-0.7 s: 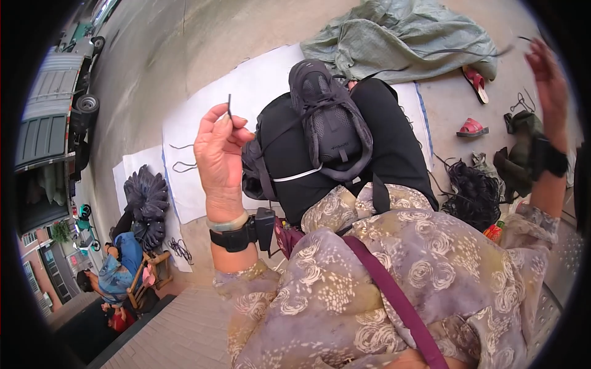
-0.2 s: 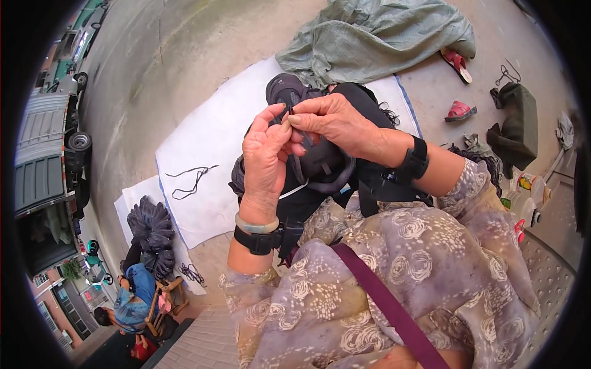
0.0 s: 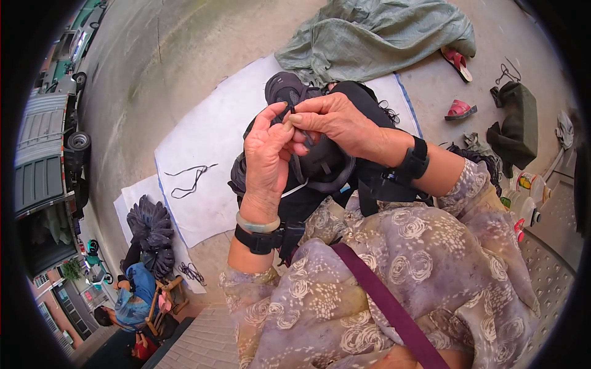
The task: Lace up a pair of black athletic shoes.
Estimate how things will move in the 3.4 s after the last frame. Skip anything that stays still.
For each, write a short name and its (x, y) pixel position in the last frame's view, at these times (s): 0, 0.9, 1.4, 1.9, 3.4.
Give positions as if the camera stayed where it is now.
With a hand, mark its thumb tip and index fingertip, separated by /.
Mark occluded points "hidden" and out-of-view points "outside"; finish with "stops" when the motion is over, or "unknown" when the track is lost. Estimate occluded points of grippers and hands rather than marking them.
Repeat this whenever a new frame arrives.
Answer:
dark flat shoelace: (296, 152) (361, 100) (433, 138) (429, 131) (337, 144)
left hand: (288, 121)/(285, 106) (346, 163)/(347, 153) (381, 220)/(361, 221) (378, 206)/(365, 208) (397, 196)/(383, 206)
right hand: (294, 118)/(287, 127) (425, 30)/(410, 20) (464, 25)/(465, 30) (466, 40)/(463, 43) (288, 98)/(288, 90)

